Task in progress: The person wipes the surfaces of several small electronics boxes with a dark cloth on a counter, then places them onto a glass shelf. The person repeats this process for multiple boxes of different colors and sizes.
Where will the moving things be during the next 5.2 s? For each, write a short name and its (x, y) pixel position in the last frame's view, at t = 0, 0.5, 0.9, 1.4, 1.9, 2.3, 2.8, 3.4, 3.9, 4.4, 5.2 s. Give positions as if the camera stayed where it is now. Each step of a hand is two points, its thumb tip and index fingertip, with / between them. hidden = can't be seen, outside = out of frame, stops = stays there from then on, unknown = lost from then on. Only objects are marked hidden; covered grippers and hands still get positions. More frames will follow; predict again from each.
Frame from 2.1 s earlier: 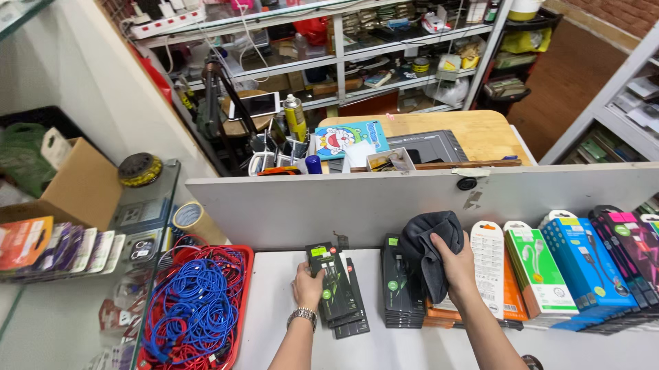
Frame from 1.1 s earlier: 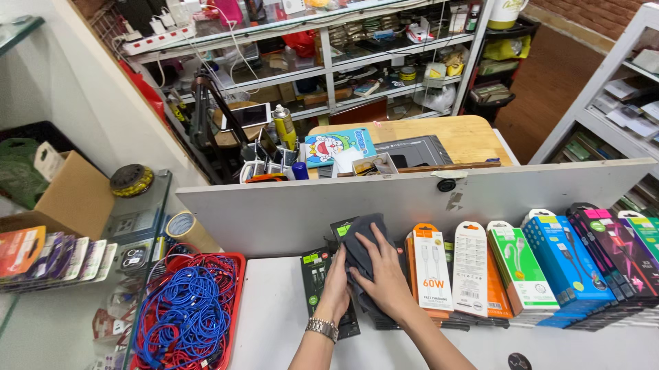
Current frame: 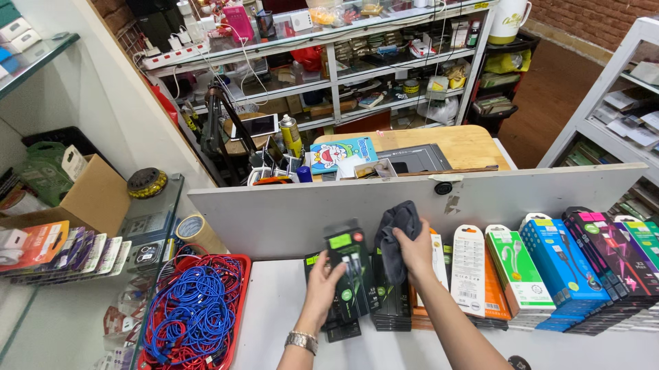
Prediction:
dark gray cloth: (396, 234) (411, 244) (422, 256) (376, 262) (401, 240) (411, 241) (396, 247) (403, 241) (389, 248) (419, 249) (380, 245)
black and green cable box: (351, 271) (325, 280) (319, 282) (319, 282) (319, 282) (319, 282) (319, 282) (319, 282) hidden hidden hidden
black and green cable box: (389, 290) (389, 290) (387, 268) (358, 239) (367, 250) (384, 262) (388, 259) (383, 263) (318, 272) (312, 279) (312, 279)
black and green cable box: hidden hidden hidden hidden hidden hidden hidden hidden (385, 288) (386, 275) (358, 243)
left hand: (343, 263)/(337, 248) (324, 268)/(300, 247) (393, 274)/(369, 263) (359, 248)/(372, 247) (359, 239)/(365, 240) (381, 257)/(377, 240) (388, 263)/(380, 240) (386, 252)/(383, 234) (317, 257)/(298, 243) (384, 266)/(368, 256) (352, 238)/(363, 236)
right hand: (393, 229)/(409, 217) (410, 237)/(423, 225) (419, 246)/(426, 237) (362, 270)/(373, 238) (401, 223)/(415, 213) (416, 223)/(423, 217) (390, 235)/(413, 214) (404, 231)/(412, 222) (388, 238)/(399, 228) (417, 237)/(428, 228) (367, 261)/(380, 231)

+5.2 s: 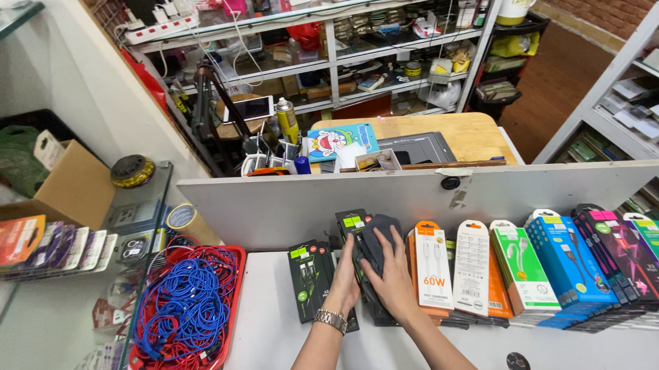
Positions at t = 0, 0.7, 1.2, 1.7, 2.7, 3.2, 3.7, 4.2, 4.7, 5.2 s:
dark gray cloth: (379, 247) (376, 232) (367, 243) (375, 235) (415, 227) (419, 247) (389, 248) (395, 242) (391, 249) (380, 288)
black and green cable box: (357, 247) (358, 260) (315, 269) (324, 268) (326, 265) (328, 270) (328, 270) (328, 270) (328, 270) hidden
black cable box with green label: hidden hidden hidden hidden (388, 279) (383, 286) (367, 242) (369, 267) (373, 270) (330, 253)
left hand: (350, 239)/(361, 235) (360, 269)/(353, 247) (313, 255)/(310, 247) (319, 258)/(307, 246) (343, 256)/(330, 240) (393, 294)/(361, 277) (365, 238)/(378, 237) (372, 271)/(365, 246) (379, 281)/(376, 256) (315, 238)/(310, 230)
right hand: (365, 263)/(380, 232) (369, 230)/(379, 212) (362, 233)/(373, 221) (374, 224)/(382, 214) (422, 215)/(423, 208) (423, 237)/(424, 232) (374, 259)/(386, 227) (403, 232)/(404, 223) (384, 240)/(404, 222) (373, 283)/(386, 261)

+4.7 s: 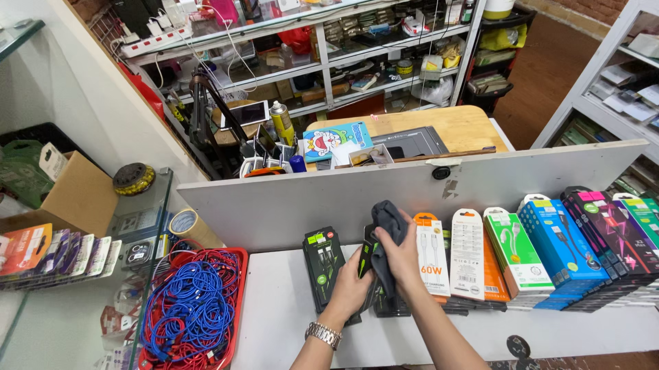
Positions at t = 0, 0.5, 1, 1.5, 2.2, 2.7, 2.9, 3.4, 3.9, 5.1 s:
dark gray cloth: (386, 242) (378, 280) (398, 289) (399, 278) (397, 266) (396, 255) (402, 254) (403, 247) (377, 274) (413, 271)
black cable box with green label: (370, 262) (328, 249) (331, 270) (326, 270) (326, 270) (326, 270) (326, 270) (326, 270) hidden hidden
black cable box with green label: hidden hidden (385, 274) (380, 269) (375, 265) (375, 278) (376, 281) (386, 288) (337, 251) (324, 266)
left hand: (376, 273)/(372, 250) (313, 235)/(308, 228) (321, 255)/(297, 243) (383, 272)/(369, 263) (380, 269)/(370, 261) (369, 256)/(373, 251) (380, 272)/(373, 252) (386, 274)/(386, 255) (326, 236)/(320, 223) (385, 282)/(367, 282)
right hand: (379, 233)/(398, 215) (371, 276)/(383, 254) (396, 283)/(407, 269) (397, 269)/(407, 254) (397, 250)/(405, 243) (391, 255)/(406, 233) (409, 241)/(413, 232) (404, 240)/(414, 233) (369, 269)/(385, 250) (408, 262)/(417, 247)

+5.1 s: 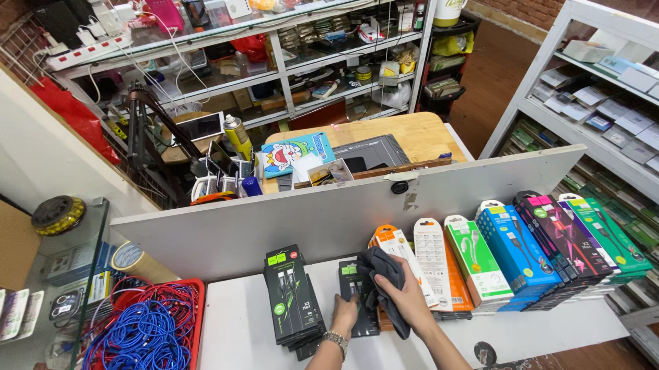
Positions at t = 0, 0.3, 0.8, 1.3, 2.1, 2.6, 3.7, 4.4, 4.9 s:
dark gray cloth: (383, 283) (383, 283) (347, 269) (350, 258) (350, 300) (353, 316) stops
black cable box with green label: (355, 293) (356, 284) (330, 266) (338, 272) (292, 264) (298, 286) (295, 273) (287, 269) (295, 286)
left hand: (358, 293)/(340, 293) (362, 291)/(350, 285) (324, 264)/(335, 257) (344, 287)/(338, 263) (280, 258)/(271, 247) (286, 273)/(265, 274) (287, 282)/(276, 271) (280, 285)/(271, 268) (291, 311)/(268, 271)
right hand: (377, 277)/(385, 258) (376, 276)/(386, 256) (337, 286)/(342, 256) (342, 246)/(361, 221) (340, 292)/(354, 265) (306, 284)/(322, 265) (304, 278)/(311, 263) (295, 282)/(308, 251) (305, 303)/(308, 254)

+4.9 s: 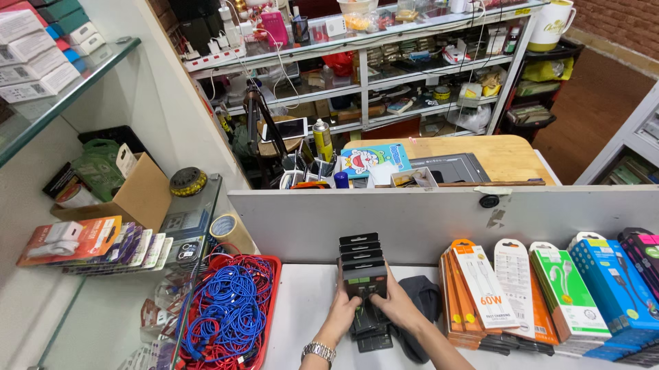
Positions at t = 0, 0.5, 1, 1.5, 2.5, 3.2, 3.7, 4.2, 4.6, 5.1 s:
black cable box with green label: (364, 283) (365, 275) (357, 299) (308, 356) outside outside outside outside stops
left hand: (358, 305)/(341, 263) (356, 288)/(354, 277) (334, 299)/(334, 291) (275, 352)/(278, 329) outside outside outside outside (263, 369)/(269, 355) (333, 307)/(323, 305)
right hand: (372, 300)/(380, 256) (372, 275)/(379, 268) (361, 283)/(354, 267) (310, 314)/(301, 293) outside outside outside outside (272, 328)/(267, 318) (370, 275)/(373, 266)

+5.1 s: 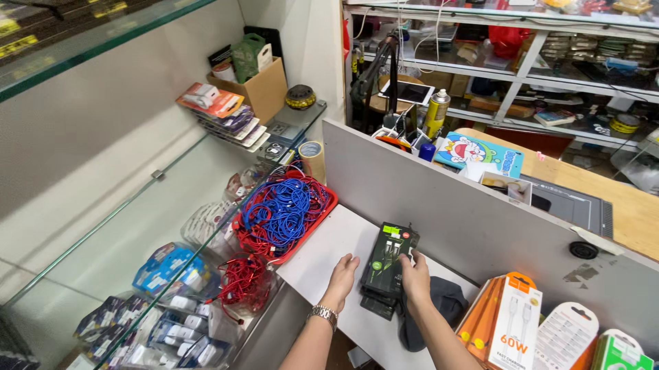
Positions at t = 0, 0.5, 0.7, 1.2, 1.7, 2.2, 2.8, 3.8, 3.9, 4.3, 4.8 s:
black and green cable box: (390, 259) (392, 264) (389, 263) (368, 268) (330, 259) (249, 271) (71, 298) outside outside outside outside
small white box with yellow label: hidden hidden hidden (399, 257) (391, 275) stops
left hand: (356, 260)/(350, 256) (382, 271)/(374, 274) (381, 272)/(381, 276) (365, 253)/(361, 243) (337, 266)/(320, 252) (234, 273)/(237, 263) (3, 363)/(22, 338) outside outside outside/(39, 345) (191, 282)/(210, 281)
right hand: (404, 256)/(412, 252) (396, 277)/(394, 277) (396, 281)/(405, 276) (391, 271)/(390, 256) (385, 258)/(368, 258) (269, 281)/(272, 256) (92, 305)/(93, 306) outside outside (6, 297)/(35, 281) (199, 256)/(194, 255)

